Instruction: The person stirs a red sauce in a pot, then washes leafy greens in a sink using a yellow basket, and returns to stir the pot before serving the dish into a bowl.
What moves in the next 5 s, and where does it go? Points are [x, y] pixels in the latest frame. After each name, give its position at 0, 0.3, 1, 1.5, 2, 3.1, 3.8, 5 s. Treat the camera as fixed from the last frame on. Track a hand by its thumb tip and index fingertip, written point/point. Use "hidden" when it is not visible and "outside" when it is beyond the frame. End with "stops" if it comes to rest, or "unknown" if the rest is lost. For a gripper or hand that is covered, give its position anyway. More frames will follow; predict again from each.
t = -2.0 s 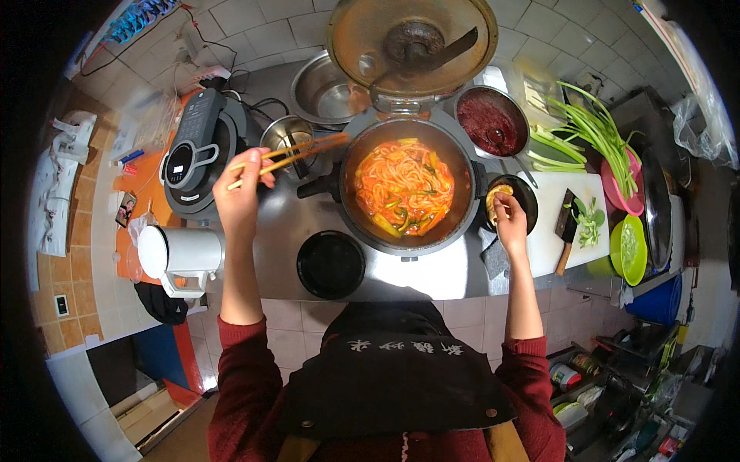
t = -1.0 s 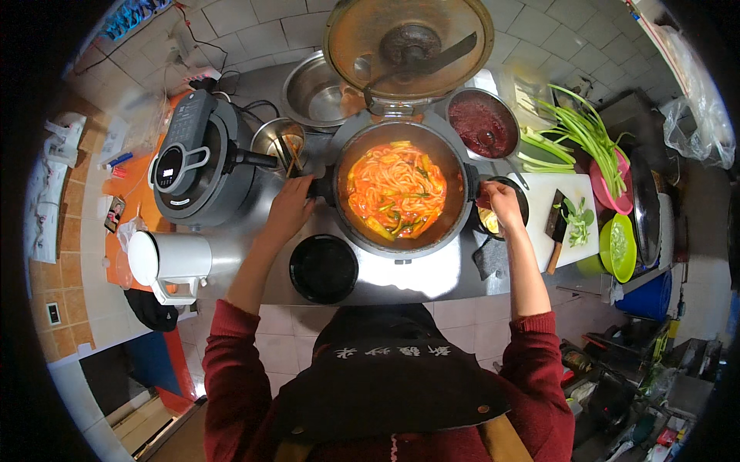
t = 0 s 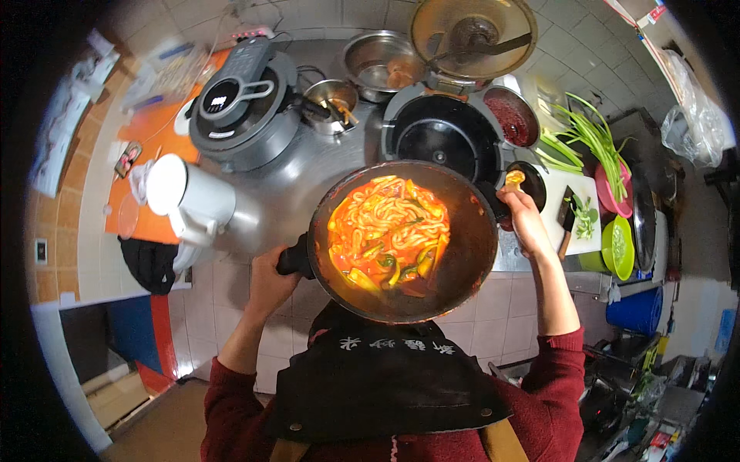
dark cooking pot with two handles: [404, 240] [335, 268] [287, 268] [349, 270] [365, 260] [375, 252] [374, 247] [339, 203]
left hand: [298, 266]/[294, 253] [252, 334]/[246, 330] [218, 335]/[213, 330] [272, 307]/[265, 298] [287, 301]/[284, 293] [302, 297]/[299, 289] [310, 301]/[309, 292] [358, 290]/[356, 293]
right hand: [502, 191]/[492, 194] [440, 214]/[424, 220] [386, 194]/[378, 188] [404, 201]/[409, 213] [412, 189]/[414, 198] [411, 171]/[415, 182] [400, 159]/[407, 168] [285, 114]/[290, 116]

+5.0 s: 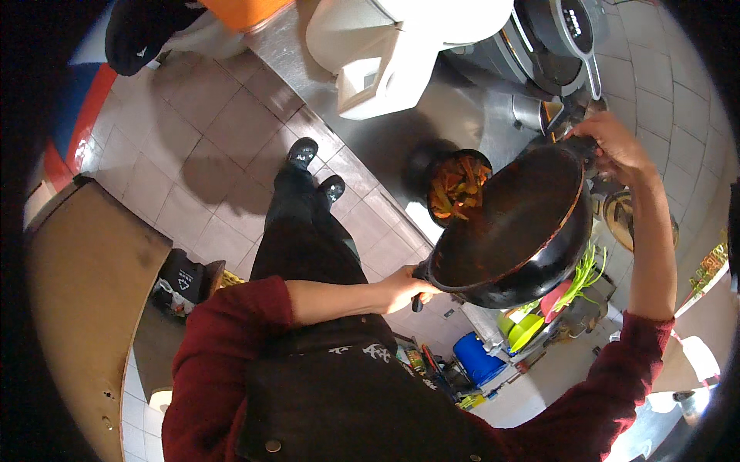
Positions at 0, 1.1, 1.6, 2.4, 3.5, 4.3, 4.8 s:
dark cooking pot with two handles: [510, 226] [532, 231] [522, 228] [544, 247] [519, 264] [513, 261] [511, 263]
left hand: [439, 287]/[434, 287] [453, 307]/[451, 305] [448, 300]/[444, 296] [452, 305]/[448, 303] [434, 298]/[433, 292] [420, 285]/[424, 276] [421, 294]/[419, 289]
right hand: [579, 129]/[581, 141] [592, 119]/[593, 131] [581, 121]/[581, 135] [626, 134]/[618, 147] [602, 194]/[594, 196] [597, 216]/[588, 216] [592, 211]/[586, 214]

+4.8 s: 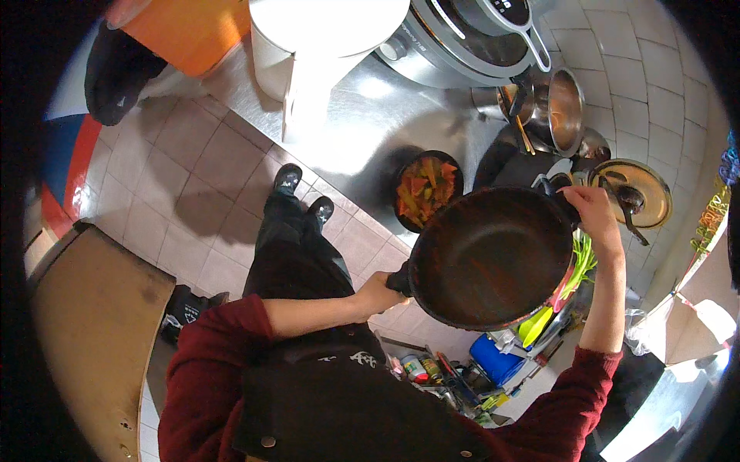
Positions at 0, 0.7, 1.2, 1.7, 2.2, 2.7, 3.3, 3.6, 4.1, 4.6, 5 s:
pair of wooden chopsticks: [521, 131] [521, 131] [521, 131] [521, 131] [521, 131] [521, 131] [521, 131] [521, 131] [521, 131] [521, 131] [509, 123]
dark cooking pot with two handles: [491, 259] [487, 284] [547, 237] [523, 206] [516, 204] [516, 198] stops
hinged glass cooker lid with stirring arm: [630, 194] [630, 194] [630, 194] [630, 194] [630, 194] [630, 194] [618, 198] [565, 232] [555, 231] stops
left hand: [407, 302]/[405, 297] [389, 279]/[400, 263] [533, 200]/[543, 181] [491, 174]/[500, 160] [490, 163]/[499, 155] [532, 146]/[552, 134] [598, 152]/[611, 141] [541, 199]/[565, 186] [403, 206]/[397, 195] [494, 158]/[505, 151] [504, 127]/[505, 132]
right hand: [570, 191]/[565, 195] [551, 297]/[547, 283] [563, 271]/[560, 263] [547, 240]/[549, 232] [543, 239]/[543, 234] [585, 233]/[585, 226] [620, 242]/[613, 219] [579, 262]/[567, 247] [541, 305]/[530, 299] [448, 291]/[432, 301] [434, 319]/[412, 326]

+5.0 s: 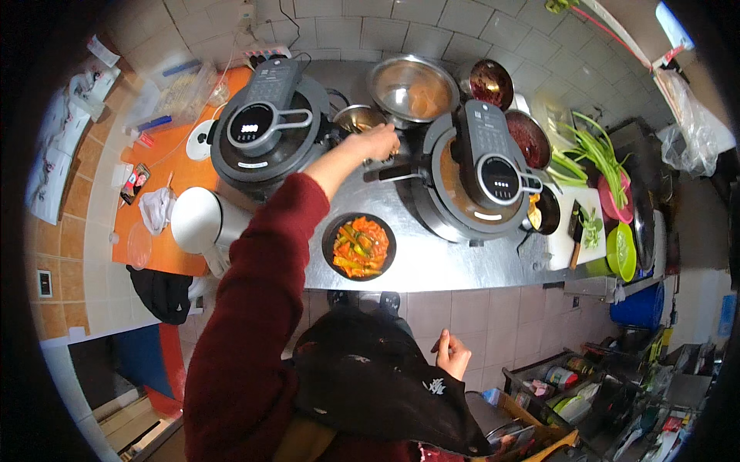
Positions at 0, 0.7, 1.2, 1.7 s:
pair of wooden chopsticks: [388, 146] [343, 241] [338, 263] [323, 267]
left hand: [384, 153]/[393, 153] [329, 241]/[331, 232] [331, 259]/[330, 255] [320, 262]/[321, 259]
right hand: [447, 332]/[438, 348] [454, 306]/[455, 319] [389, 311]/[394, 317] [390, 317]/[396, 321]

